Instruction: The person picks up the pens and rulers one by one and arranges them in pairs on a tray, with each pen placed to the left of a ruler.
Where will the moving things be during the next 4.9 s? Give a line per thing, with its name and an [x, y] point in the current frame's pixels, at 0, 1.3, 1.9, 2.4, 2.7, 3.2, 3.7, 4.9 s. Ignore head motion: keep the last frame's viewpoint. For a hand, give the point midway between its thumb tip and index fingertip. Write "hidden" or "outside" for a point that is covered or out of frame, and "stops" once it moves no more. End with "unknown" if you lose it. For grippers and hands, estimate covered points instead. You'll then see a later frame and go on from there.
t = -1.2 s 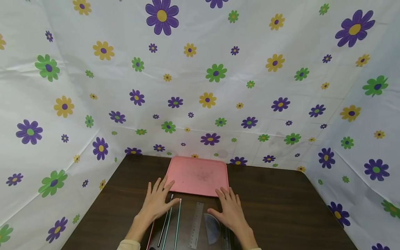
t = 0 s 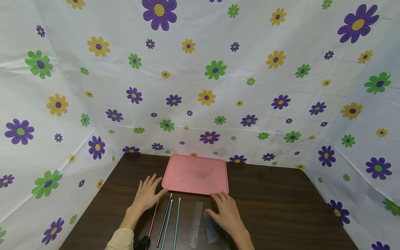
right hand: [211, 204] [208, 204] [206, 204] [200, 204] [194, 205] [183, 209] [171, 213] [153, 223]

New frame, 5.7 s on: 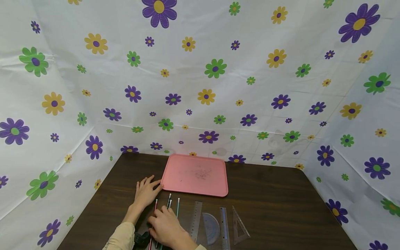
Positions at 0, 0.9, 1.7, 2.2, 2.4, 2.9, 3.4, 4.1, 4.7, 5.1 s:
red pencil: [153, 224] [153, 224] [153, 224] [153, 224] [154, 224] [157, 219] [160, 214] [170, 202] [171, 193] [172, 189]
right hand: [150, 229] [151, 230] [152, 228] [152, 227] [153, 227] [157, 220] [162, 215] [170, 201] [172, 193] [172, 189]

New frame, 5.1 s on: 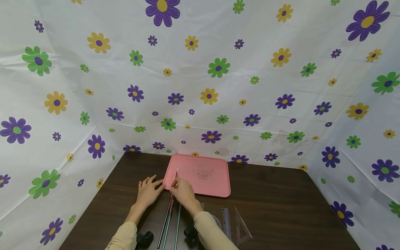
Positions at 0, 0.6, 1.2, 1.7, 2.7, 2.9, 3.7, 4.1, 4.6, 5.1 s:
red pencil: [174, 190] [176, 185] [174, 184] [172, 181] [171, 177] stops
right hand: [174, 190] [176, 186] [174, 184] [172, 183] [171, 183] [170, 182] [170, 181] [171, 182] [173, 182] [173, 186]

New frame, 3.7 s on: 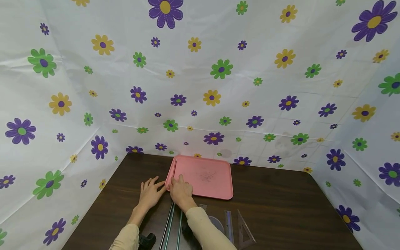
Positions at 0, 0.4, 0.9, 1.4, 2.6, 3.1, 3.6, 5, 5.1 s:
right hand: [172, 182] [174, 183] [175, 184] [175, 187] [182, 197] [186, 201] [188, 206] [192, 219] [193, 219]

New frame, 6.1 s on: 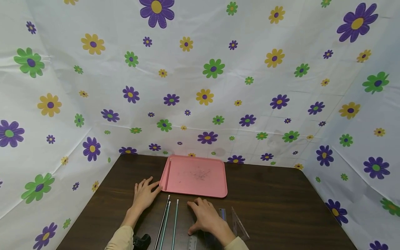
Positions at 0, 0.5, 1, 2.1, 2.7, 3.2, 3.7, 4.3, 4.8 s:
clear plastic straight ruler: [193, 236] [194, 232] [193, 228] [191, 217] [189, 211] [188, 206] [185, 199] [187, 192] [183, 188]
right hand: [190, 220] [191, 216] [189, 212] [190, 200] [189, 194] [187, 190] [186, 182] stops

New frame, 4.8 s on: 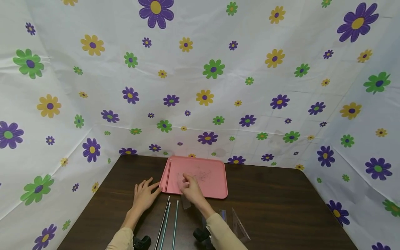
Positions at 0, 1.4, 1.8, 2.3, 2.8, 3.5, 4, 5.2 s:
clear plastic straight ruler: [183, 190] [180, 182] [179, 180] [179, 180] [176, 180] stops
right hand: [185, 183] [185, 180] [183, 181] [182, 181] [180, 185] [176, 186] [175, 185] [164, 209]

